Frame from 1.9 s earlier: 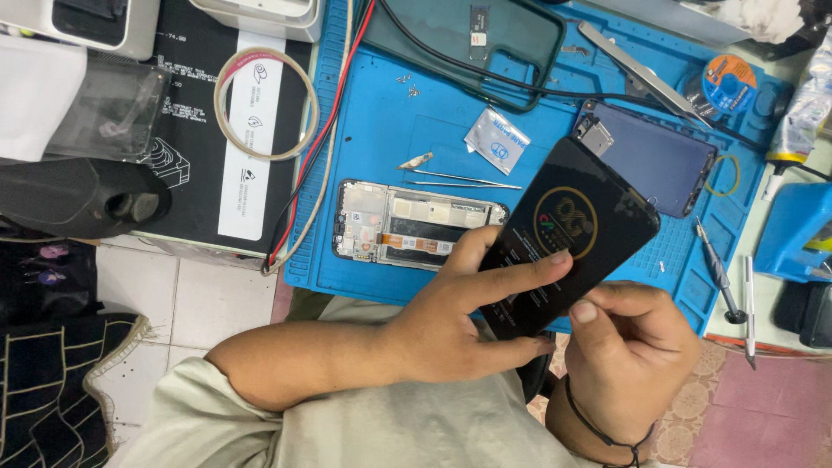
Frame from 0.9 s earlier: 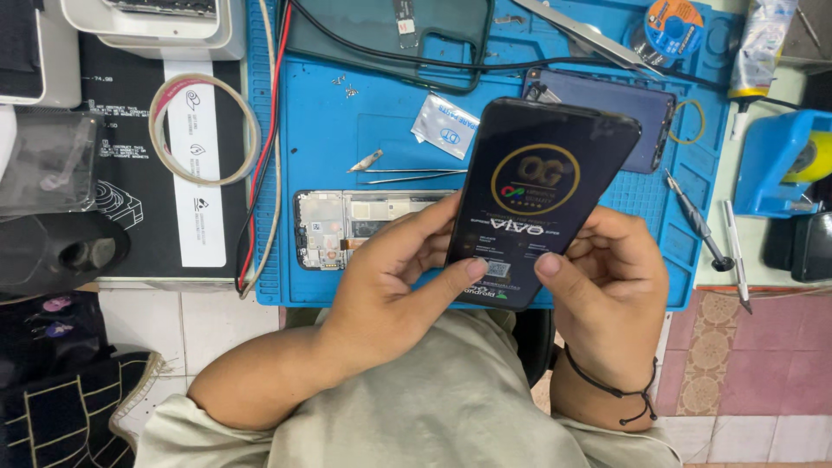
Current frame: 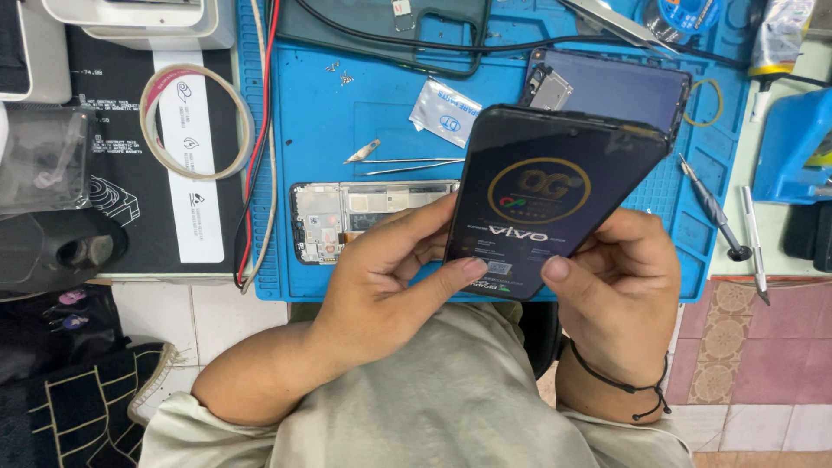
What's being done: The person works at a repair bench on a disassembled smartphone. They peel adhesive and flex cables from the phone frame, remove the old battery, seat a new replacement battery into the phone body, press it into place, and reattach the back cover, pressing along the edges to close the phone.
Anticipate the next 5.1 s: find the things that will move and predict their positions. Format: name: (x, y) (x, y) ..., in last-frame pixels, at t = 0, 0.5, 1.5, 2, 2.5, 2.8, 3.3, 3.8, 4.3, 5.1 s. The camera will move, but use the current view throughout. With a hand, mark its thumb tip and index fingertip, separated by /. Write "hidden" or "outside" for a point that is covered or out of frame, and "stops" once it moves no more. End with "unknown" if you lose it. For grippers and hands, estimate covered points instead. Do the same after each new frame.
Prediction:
Vivo phone with black screen and exposed battery: (539, 202) (541, 196) (505, 233) (499, 225) (644, 194) (653, 194) (659, 202) (659, 204) (705, 203) (485, 233)
silver phone display frame with orange flex cable: (370, 218) (370, 218) (370, 218) (370, 218) (391, 222) (378, 230) (382, 230) (394, 231) (231, 140) (225, 143)
left hand: (470, 275)/(468, 187) (472, 272)/(470, 185) (455, 271)/(459, 227) (461, 267)/(460, 220) (389, 274)/(414, 171) (383, 269)/(410, 172) (379, 274)/(409, 182) (375, 273)/(417, 186) (234, 219)/(200, 83) (343, 291)/(301, 178)
right hand: (550, 263)/(583, 230) (553, 265)/(588, 230) (515, 265)/(530, 234) (494, 273)/(499, 221) (620, 249)/(624, 213) (635, 246)/(641, 217) (641, 253)/(650, 221) (641, 258)/(649, 228) (664, 252)/(692, 225) (502, 271)/(496, 237)

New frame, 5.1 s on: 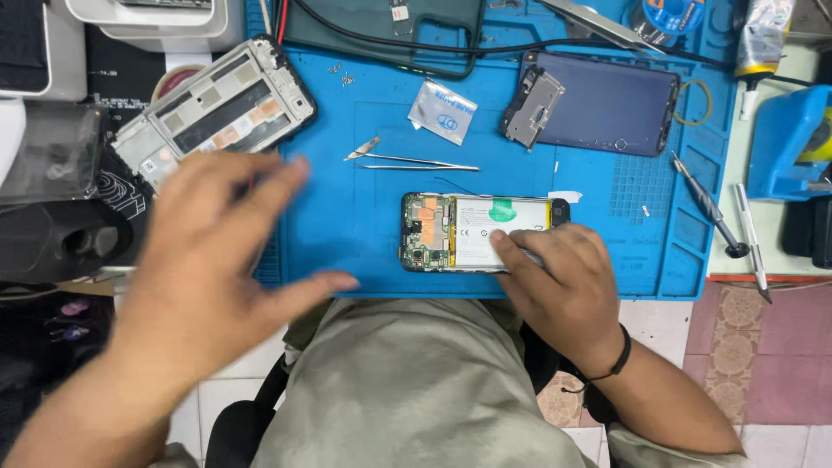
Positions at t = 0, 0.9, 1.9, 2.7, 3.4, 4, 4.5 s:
left hand: (341, 284)/(300, 168) (449, 308)/(435, 229) (459, 324)/(444, 237) (459, 330)/(446, 244) (424, 311)/(389, 256) (352, 274)/(315, 245) (349, 281)/(314, 248)
right hand: (501, 271)/(494, 235) (514, 223)/(508, 203) (455, 235)/(457, 212) (457, 231)/(461, 218) (506, 227)/(518, 205) (511, 221)/(530, 203) (524, 225)/(545, 203)

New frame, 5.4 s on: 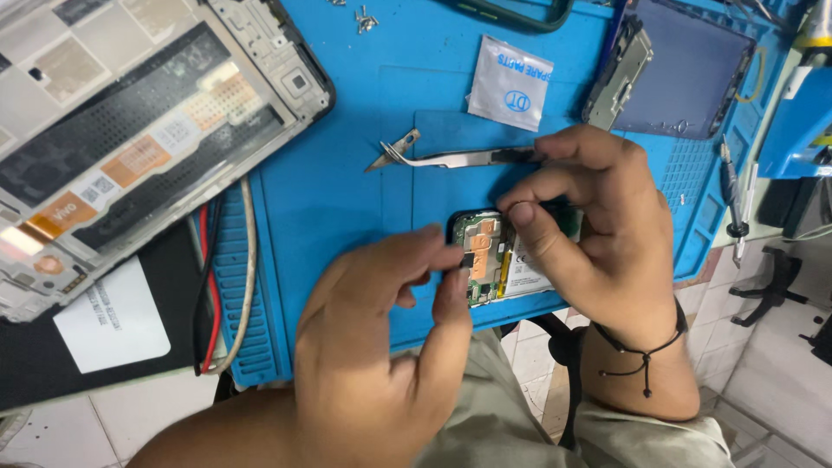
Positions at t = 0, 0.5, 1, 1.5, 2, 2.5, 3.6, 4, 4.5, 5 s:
Vivo phone with black screen and exposed battery: (523, 256) (524, 274) (531, 262) (531, 262) (551, 253) (552, 254) (538, 254) (536, 251) (543, 257) (543, 257)
left hand: (455, 284)/(421, 236) (497, 222)/(511, 154) (488, 234)/(497, 141) (477, 231)/(472, 169) (503, 250)/(503, 179) (517, 259)/(519, 198) (452, 278)/(435, 259) (452, 286)/(430, 262) (459, 287)/(432, 258) (448, 285)/(432, 257)
right hand: (520, 207)/(555, 146) (507, 213)/(551, 155) (493, 222)/(525, 165) (511, 229)/(546, 165) (596, 235)/(610, 210) (563, 253)/(591, 206) (511, 309)/(515, 271) (497, 322)/(512, 270) (573, 331)/(580, 282) (443, 268)/(442, 246)

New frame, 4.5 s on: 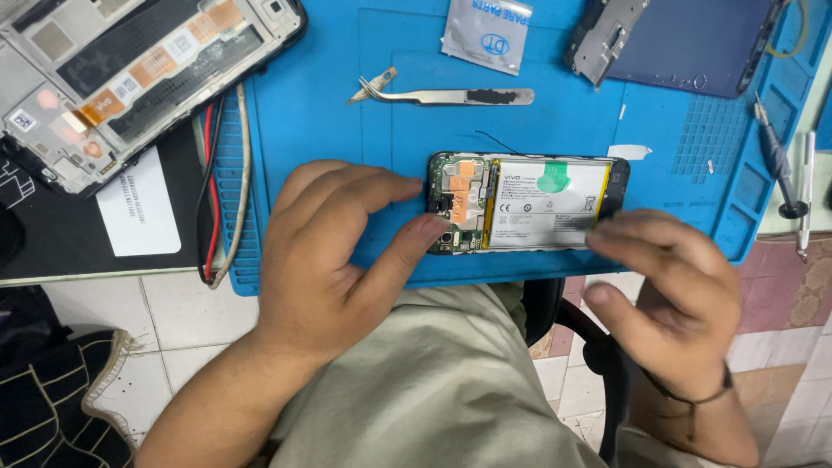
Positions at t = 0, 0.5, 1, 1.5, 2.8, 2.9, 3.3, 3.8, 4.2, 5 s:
left hand: (439, 227)/(410, 193) (431, 228)/(412, 194) (435, 268)/(437, 169) (432, 263)/(439, 174) (430, 270)/(436, 188) (428, 270)/(436, 189) (430, 272)/(437, 191) (428, 272)/(432, 193) (428, 273)/(434, 195) (434, 277)/(444, 223)
right hand: (573, 298)/(584, 248) (467, 255)/(468, 234) (466, 293)/(468, 274) (457, 285)/(463, 266) (473, 286)/(480, 270) (471, 286)/(478, 270) (472, 281)/(478, 265) (490, 282)/(499, 265) (494, 280)/(503, 266) (554, 254)/(568, 196)

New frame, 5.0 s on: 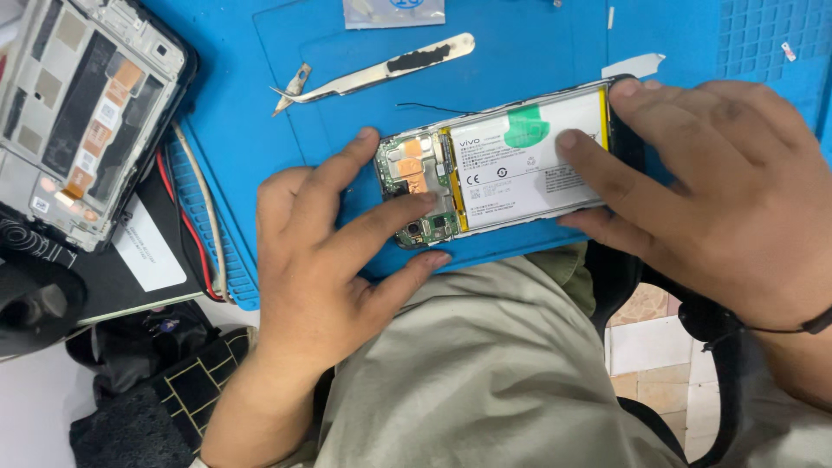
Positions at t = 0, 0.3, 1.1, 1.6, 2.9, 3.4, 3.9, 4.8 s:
Vivo phone with black screen and exposed battery: (507, 164) (509, 159) (503, 140) (510, 136) (507, 148) (498, 142) (498, 140) (498, 132)
left hand: (433, 260)/(421, 203) (432, 238)/(409, 182) (442, 202)/(409, 153) (452, 195)/(416, 146) (473, 234)/(434, 173) (485, 226)/(439, 165) (483, 213)/(440, 159) (487, 221)/(452, 154)
right hand: (575, 211)/(570, 139) (577, 209)/(580, 117) (586, 171)/(587, 89) (605, 156)/(598, 87) (619, 160)/(625, 119) (558, 167)/(558, 141) (550, 171)/(552, 144) (533, 166)/(539, 140)

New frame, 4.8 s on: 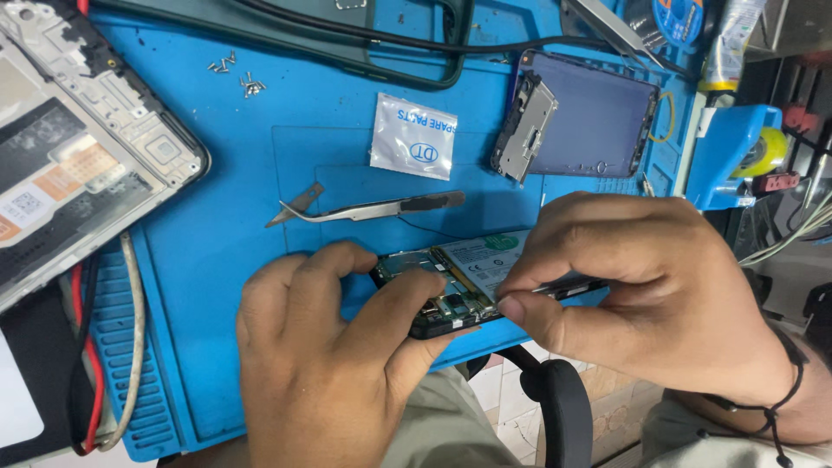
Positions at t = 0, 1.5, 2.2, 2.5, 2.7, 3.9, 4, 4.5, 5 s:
Vivo phone with black screen and exposed battery: (474, 276) (479, 274) (470, 295) (465, 289) (467, 296) (456, 288) stops
left hand: (450, 344)/(427, 283) (454, 338)/(435, 276) (405, 373)/(417, 315) (402, 376)/(375, 290) (411, 376)/(368, 275) (417, 399)/(395, 289) (419, 398)/(412, 288) (428, 398)/(417, 286) (418, 394)/(401, 284)
right hand: (513, 316)/(517, 295) (506, 319)/(530, 305) (475, 353)/(479, 314) (459, 331)/(459, 310) (469, 335)/(477, 302) (433, 376)/(423, 269) (437, 378)/(426, 272) (467, 380)/(471, 290) (434, 396)/(425, 308)

